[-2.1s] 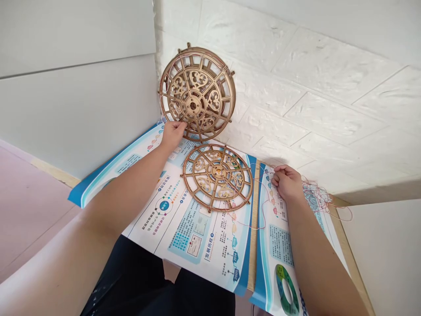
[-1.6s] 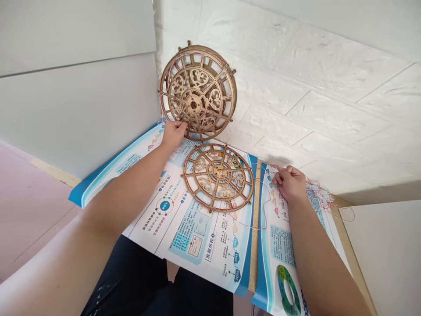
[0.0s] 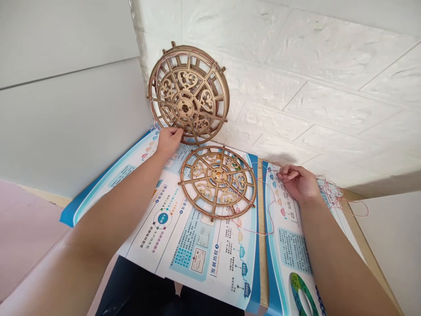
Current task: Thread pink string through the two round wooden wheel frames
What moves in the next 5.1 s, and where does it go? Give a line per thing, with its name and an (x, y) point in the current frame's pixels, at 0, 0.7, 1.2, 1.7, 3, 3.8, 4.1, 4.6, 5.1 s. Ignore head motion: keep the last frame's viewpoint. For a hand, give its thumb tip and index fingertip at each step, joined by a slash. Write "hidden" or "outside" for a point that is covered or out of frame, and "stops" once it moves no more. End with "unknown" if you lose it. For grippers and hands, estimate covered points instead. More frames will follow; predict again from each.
pink string: (330, 194) (332, 191) (333, 190) (335, 191) (341, 192) (338, 190) (334, 190) (340, 193) (340, 192)
left hand: (181, 131)/(174, 139) (183, 131)/(177, 139) (183, 133)/(182, 135) (185, 130)/(186, 133) stops
right hand: (287, 166)/(293, 177) (290, 163)/(292, 171) (289, 165)/(291, 169) stops

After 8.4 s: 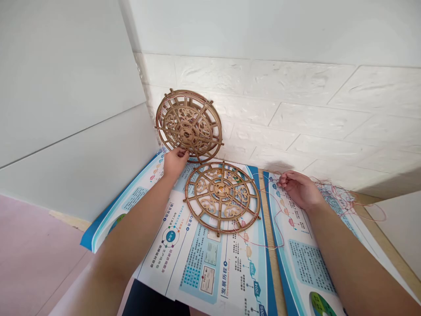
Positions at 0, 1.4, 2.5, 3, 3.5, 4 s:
layered round wooden wheel frame: (189, 126) (182, 152) (182, 143) (183, 138) (188, 127) (190, 124)
left hand: (187, 152)/(187, 154) (188, 157)/(187, 156) (182, 146)/(177, 151) (185, 146)/(178, 143) (194, 159)/(191, 137) (197, 162)/(193, 140)

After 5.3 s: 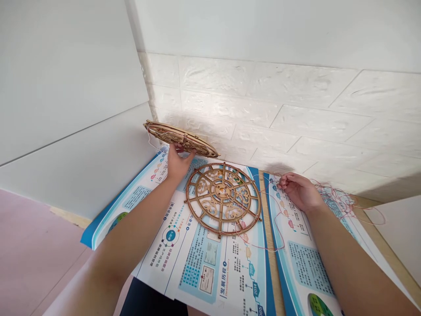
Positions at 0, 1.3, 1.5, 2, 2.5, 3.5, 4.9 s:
layered round wooden wheel frame: (182, 140) (169, 131) (169, 133) (175, 138) (180, 125) (180, 125) (181, 128)
pink string: (339, 201) (339, 201) (338, 201) (334, 197) (317, 201) (321, 204) (314, 204)
left hand: (194, 150)/(182, 148) (184, 139)/(177, 143) (185, 141)/(175, 142) (187, 146)/(181, 146) (190, 148)/(181, 136) (200, 159)/(201, 159) (217, 186)/(216, 186)
right hand: (284, 176)/(286, 179) (285, 176)/(286, 179) (285, 176)/(286, 179) (236, 170)/(231, 164) (207, 146)/(206, 146) (229, 188)/(225, 183) (227, 187)/(227, 190)

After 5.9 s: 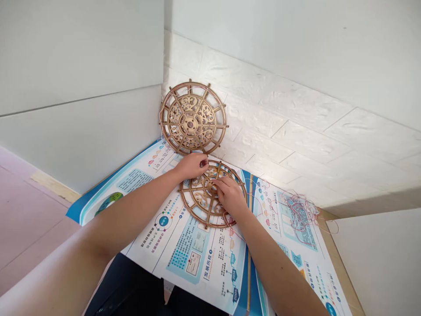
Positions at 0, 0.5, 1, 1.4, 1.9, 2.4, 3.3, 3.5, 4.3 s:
pink string: (301, 211) (293, 212) (292, 213) (300, 210) (298, 210) (292, 210) (288, 211) (287, 211) (284, 208)
left hand: (207, 165)/(205, 167) (204, 162)/(207, 161) (208, 166)/(209, 168) (213, 178)/(216, 178) (208, 182)/(208, 178) (198, 159)/(203, 161) stops
right hand: (219, 184)/(210, 181) (208, 193)/(197, 193) (215, 185)/(206, 182) (222, 180)/(215, 179) (217, 182)/(214, 181) (202, 195)/(197, 195) stops

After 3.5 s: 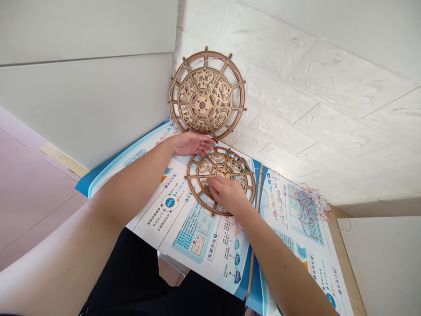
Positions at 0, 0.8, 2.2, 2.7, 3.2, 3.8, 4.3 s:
thin round wooden wheel frame: (221, 180) (221, 180) (230, 184) (232, 189) (232, 189) (231, 186) (227, 188)
pink string: (312, 205) (309, 202) (333, 205) (331, 205) (328, 208) (326, 202) (321, 203)
left hand: (209, 139)/(214, 144) (209, 140)/(214, 144) (210, 155)/(207, 148) (221, 156)/(213, 159) (206, 151)/(218, 156) (211, 160)/(215, 158) (221, 159)/(215, 160)
right hand: (211, 183)/(208, 185) (210, 182)/(206, 184) (235, 169)/(231, 168) (230, 170)/(225, 169) (232, 170)/(225, 167) (229, 173)/(217, 165) (227, 175)/(214, 168)

